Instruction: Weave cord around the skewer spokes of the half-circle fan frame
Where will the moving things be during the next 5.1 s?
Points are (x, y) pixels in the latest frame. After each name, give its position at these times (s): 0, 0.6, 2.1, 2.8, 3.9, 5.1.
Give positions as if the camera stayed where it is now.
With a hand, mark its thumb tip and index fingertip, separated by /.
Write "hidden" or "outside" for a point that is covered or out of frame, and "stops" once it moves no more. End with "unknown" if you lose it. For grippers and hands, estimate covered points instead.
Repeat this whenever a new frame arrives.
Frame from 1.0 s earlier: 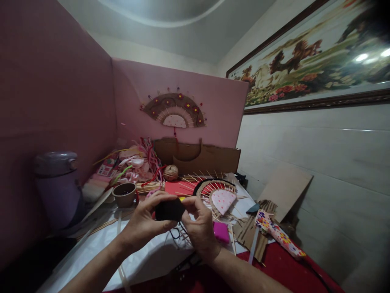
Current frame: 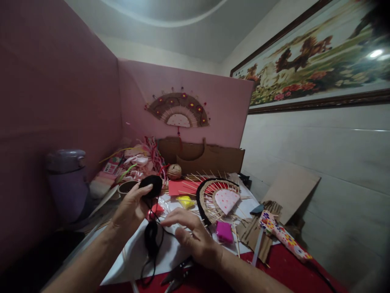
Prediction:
large black yarn ball: (151, 186) (175, 202) (184, 203) (182, 207) (176, 210) (218, 145)
left hand: (154, 187)/(154, 179) (179, 216)/(176, 191) (177, 210)/(179, 194) (173, 217)/(180, 199) (172, 207)/(167, 198) (159, 198)/(154, 194)
right hand: (176, 232)/(162, 229) (178, 214)/(184, 193) (179, 213)/(188, 191) (184, 222)/(184, 195) (177, 224)/(177, 202) (218, 148)/(225, 149)

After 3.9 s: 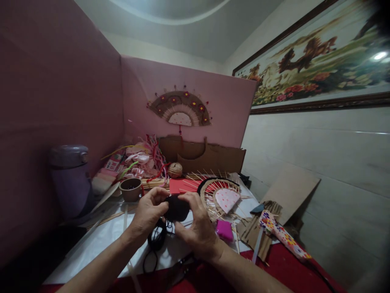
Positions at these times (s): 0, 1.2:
large black yarn ball: (177, 208) (220, 143)
left hand: (173, 204)/(169, 195) (160, 195)/(156, 191)
right hand: (179, 221)/(178, 200) (221, 147)/(227, 148)

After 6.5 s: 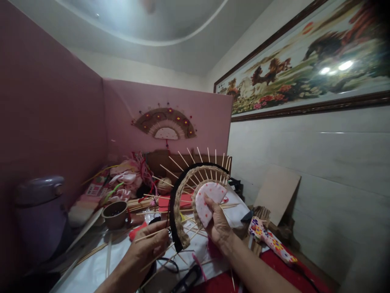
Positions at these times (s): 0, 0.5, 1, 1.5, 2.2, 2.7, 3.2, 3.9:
half-circle skewer fan frame: (197, 197) (199, 196) (200, 198) (203, 195) (207, 191) stops
left hand: (170, 230)/(172, 224) (176, 235)/(173, 238) (176, 237)/(174, 237) (174, 234)/(176, 234) (161, 229)/(163, 228) (158, 221)/(158, 228) (177, 241)/(175, 251) (171, 242)/(178, 242)
right hand: (204, 196)/(203, 195) (206, 196)/(204, 194) (207, 197)/(207, 195) (210, 195)/(208, 194) (213, 192)/(212, 191) stops

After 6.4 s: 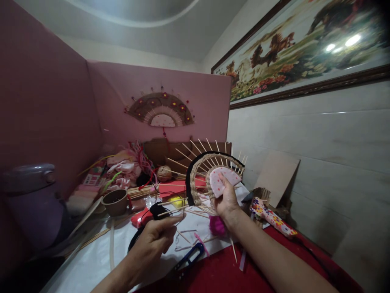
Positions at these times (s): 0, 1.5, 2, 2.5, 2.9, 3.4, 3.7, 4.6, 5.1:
half-circle skewer fan frame: hidden (214, 178) (212, 181) (206, 182) (203, 184) (204, 183) (205, 183) (206, 180) (208, 181)
left hand: (175, 228)/(184, 215) (161, 210)/(161, 207) (167, 215)/(171, 213) (178, 226)/(182, 232) (180, 228)/(180, 241) (176, 230)/(182, 234) (173, 232)/(179, 232) (172, 224)/(176, 220) (177, 222)/(179, 223)

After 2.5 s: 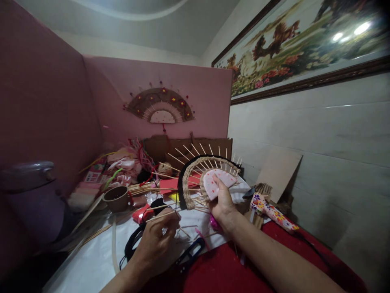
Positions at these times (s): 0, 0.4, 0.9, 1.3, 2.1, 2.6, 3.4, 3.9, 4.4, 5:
left hand: (178, 222)/(182, 227) (180, 223)/(181, 236) (177, 225)/(182, 229) (174, 227)/(179, 228) (172, 220)/(176, 215) (177, 218)/(180, 219) (179, 214)/(180, 221) (176, 213)/(174, 221) (170, 212)/(171, 212) (162, 208)/(160, 207)

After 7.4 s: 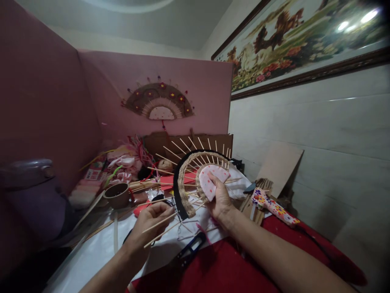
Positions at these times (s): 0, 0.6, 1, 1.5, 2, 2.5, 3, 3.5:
left hand: (176, 208)/(170, 219) (188, 220)/(181, 230) (170, 202)/(173, 209) (170, 202)/(170, 206) (170, 201)/(169, 207) (164, 200)/(164, 203) (162, 198)/(162, 200) (161, 199)/(161, 198)

